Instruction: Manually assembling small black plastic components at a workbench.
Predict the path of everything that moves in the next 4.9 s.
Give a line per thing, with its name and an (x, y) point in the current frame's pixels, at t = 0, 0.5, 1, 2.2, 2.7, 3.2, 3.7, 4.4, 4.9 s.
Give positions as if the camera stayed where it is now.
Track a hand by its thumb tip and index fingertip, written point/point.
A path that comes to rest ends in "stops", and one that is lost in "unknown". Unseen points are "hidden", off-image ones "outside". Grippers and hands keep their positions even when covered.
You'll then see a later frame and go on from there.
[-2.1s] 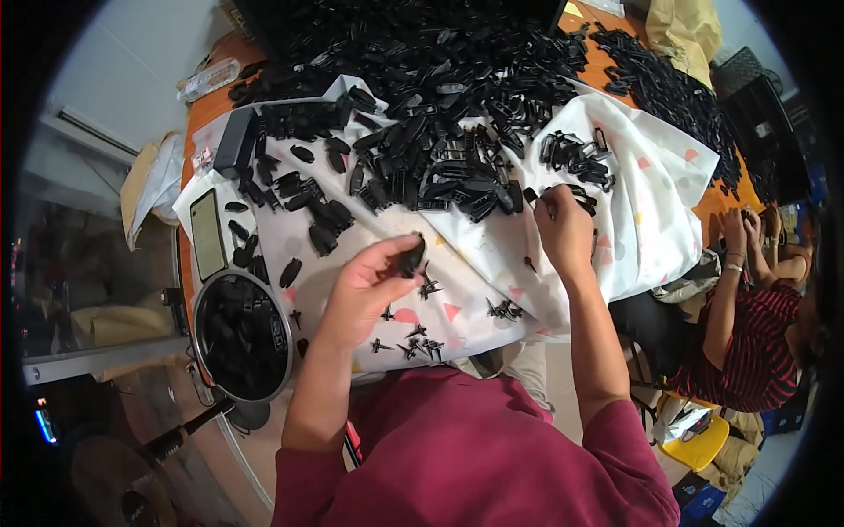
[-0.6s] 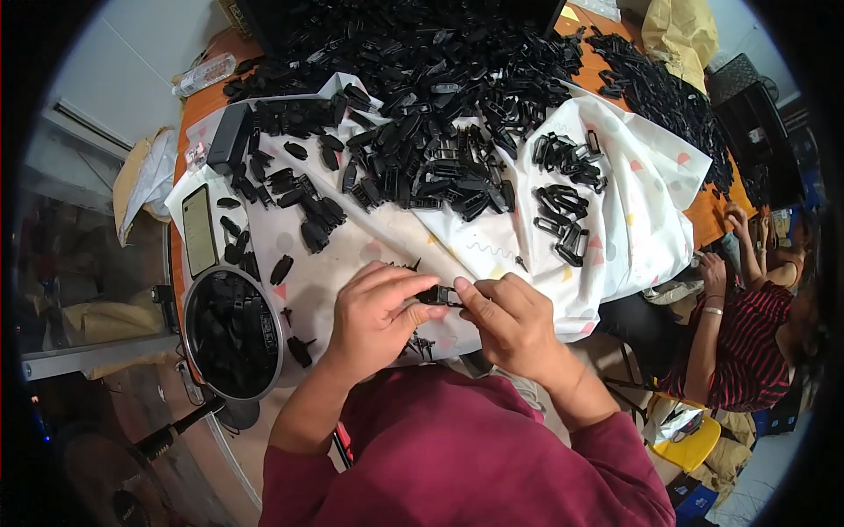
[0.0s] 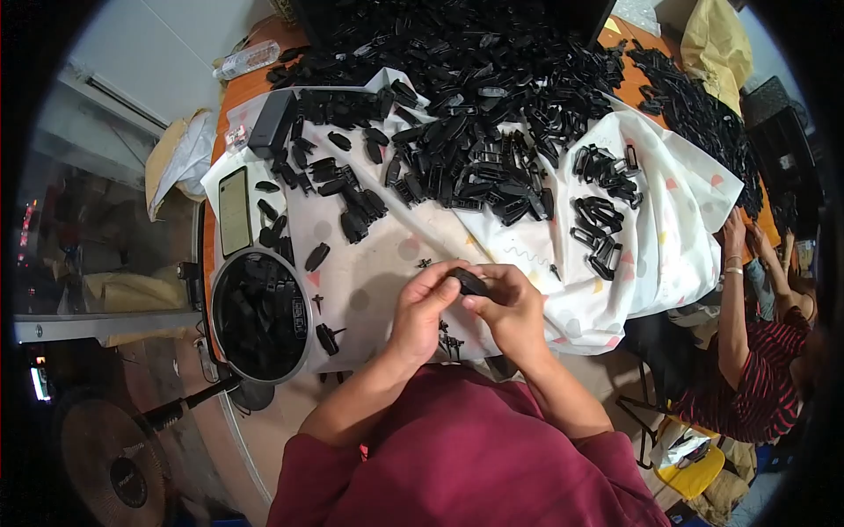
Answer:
black slotted clip lever: hidden hidden (575, 234) (487, 277) (502, 286) hidden hidden hidden hidden
black plastic clip body: hidden hidden hidden hidden hidden hidden (427, 234) (474, 257) (478, 271)
black slotted clip lever: hidden hidden hidden hidden hidden hidden (579, 212) (534, 244) (501, 271)
left hand: (454, 279)/(468, 266) (440, 269)/(455, 254) (345, 192)/(332, 201) (464, 288)/(467, 258) (475, 272)/(489, 262) (374, 207)/(358, 214) (427, 249)/(432, 236) (488, 269)/(481, 247) (484, 288)/(481, 260)
right hand: (465, 299)/(475, 271) (464, 289)/(469, 270) (578, 245)/(581, 234) (502, 296)/(496, 266) (490, 298)/(498, 271) (586, 243)/(591, 232) (574, 227)/(585, 208) (540, 240)/(536, 217) (518, 267)/(515, 267)

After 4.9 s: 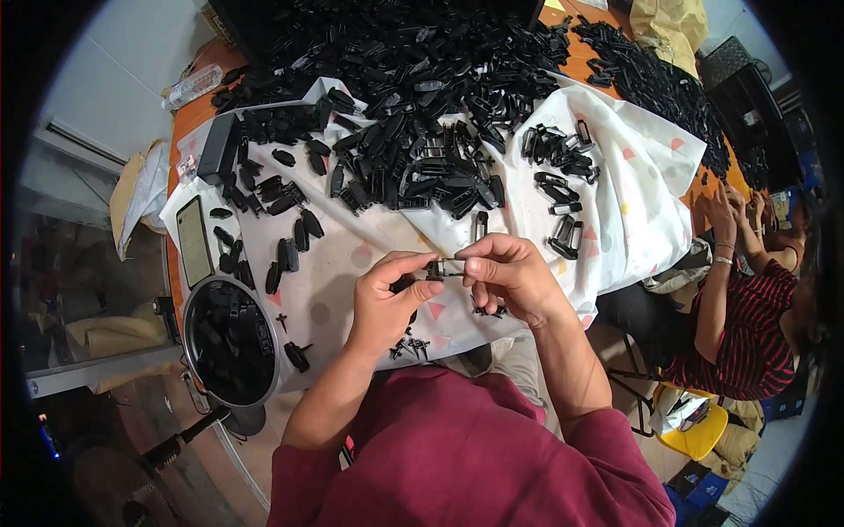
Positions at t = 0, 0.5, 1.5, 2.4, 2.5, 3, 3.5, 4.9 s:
black plastic clip body: hidden hidden (310, 216) (429, 262) (426, 266) (431, 284) (421, 290) hidden
black slotted clip lever: (481, 225) (481, 225) (475, 239) (451, 260) (448, 262) (453, 283) (438, 292) hidden
left hand: (439, 286)/(432, 258) (440, 293)/(432, 266) (315, 224)/(305, 223) (427, 274)/(413, 259) (427, 277)/(415, 257) (434, 298)/(426, 273) (414, 293)/(423, 272) (281, 268)/(270, 250)
right hand: (468, 260)/(467, 260) (462, 273)/(461, 277) (473, 244)/(470, 227) (463, 269)/(458, 236) (466, 276)/(455, 248) (475, 299)/(454, 275) (443, 306)/(448, 285) (565, 211)/(563, 206)

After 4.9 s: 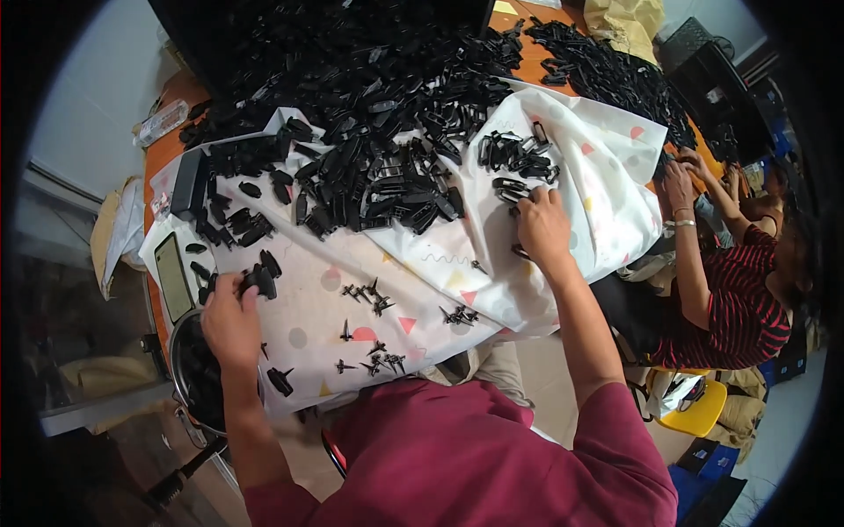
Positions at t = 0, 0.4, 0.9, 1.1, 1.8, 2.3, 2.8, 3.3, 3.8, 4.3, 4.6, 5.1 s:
black plastic clip body: (248, 282) (383, 287) (390, 304) (392, 298) (401, 295) hidden hidden hidden hidden hidden hidden hidden
black slotted clip lever: (518, 208) (435, 262) (411, 301) (407, 297) (417, 295) hidden hidden hidden hidden hidden hidden hidden
black plastic clip body: hidden hidden hidden hidden hidden hidden (273, 287) (349, 306) (361, 311) (391, 301) (329, 315) hidden
black slotted clip lever: hidden hidden hidden hidden hidden (514, 180) (412, 275) (367, 308) (382, 307) (409, 302) (333, 323) hidden
black slotted clip lever: hidden hidden hidden hidden hidden hidden (498, 210) (498, 210) (498, 210) (498, 210) (498, 210) (454, 225)
left hand: (256, 299)/(244, 282) (384, 305)/(375, 272) (390, 315)/(386, 288) (397, 310)/(394, 282) (383, 295)/(393, 277) (281, 277)/(266, 274) (282, 303)/(269, 291) (358, 317)/(343, 291) (365, 322)/(359, 298) (387, 308)/(386, 284) (307, 291)/(321, 287) (268, 293)/(264, 289)
right hand: (526, 213)/(524, 209) (447, 248)/(437, 250) (417, 290)/(418, 297) (410, 293)/(411, 278) (412, 315)/(413, 301) (510, 189)/(518, 173) (421, 273)/(415, 263) (383, 297)/(369, 290) (397, 290)/(397, 295) (403, 308)/(402, 296) (445, 259)/(454, 242) (511, 205)/(513, 197)

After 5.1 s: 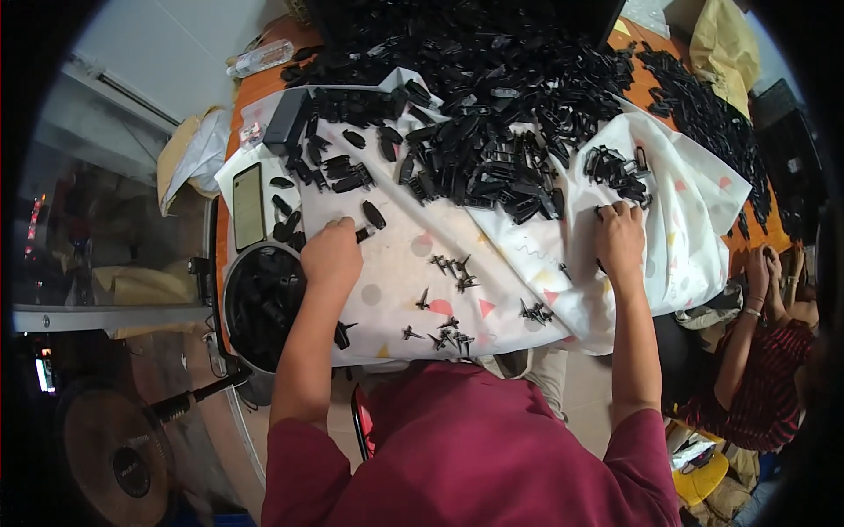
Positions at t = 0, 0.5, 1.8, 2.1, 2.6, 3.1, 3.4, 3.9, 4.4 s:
black plastic clip body: (359, 236) (472, 238) (480, 248) (479, 266) (487, 272) (395, 251) hidden hidden hidden
black slotted clip lever: (603, 212) (530, 237) (502, 252) (499, 266) (503, 274) (400, 257) hidden hidden hidden
black plastic clip body: (373, 215) (373, 215) (373, 215) (373, 215) (373, 215) (373, 215) (373, 215) (395, 213) (492, 258)
black slotted clip lever: (566, 223) (521, 227) (483, 222) (483, 222) (483, 222) (483, 222) (479, 228) (505, 243) (508, 252)
left hand: (352, 241)/(348, 237) (462, 255)/(469, 231) (490, 261)/(482, 227) (489, 283)/(482, 244) (495, 293)/(486, 250) (374, 232)/(394, 224) (356, 219)/(350, 211) (392, 230)/(389, 226) (480, 277)/(479, 247)
right hand: (604, 220)/(607, 214) (533, 226)/(523, 222) (504, 253)/(504, 241) (507, 266)/(508, 262) (503, 281)/(506, 269) (484, 257)/(483, 239) (485, 241)/(481, 221) (501, 250)/(499, 229) (508, 276)/(504, 247)

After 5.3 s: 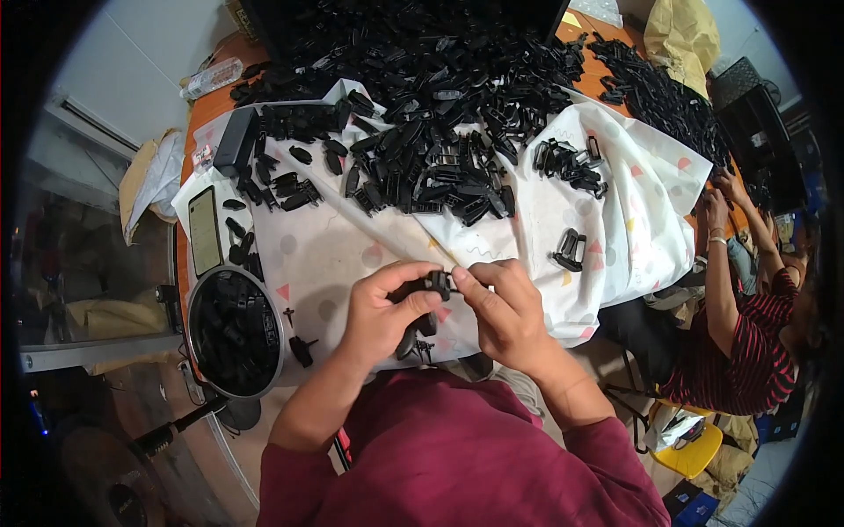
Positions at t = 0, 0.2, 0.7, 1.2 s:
black plastic clip body: (437, 283) (449, 279) (423, 360) hidden
black slotted clip lever: (455, 282) (466, 279) (454, 352) hidden
beige woven sack: hidden hidden (452, 371) (489, 368)
left hand: (438, 297)/(438, 274) (449, 290)/(447, 265) (432, 331)/(448, 331) (456, 322)/(464, 324)
right hand: (472, 303)/(455, 273) (474, 300)/(464, 277) (473, 378)/(469, 363) (492, 401)/(494, 398)

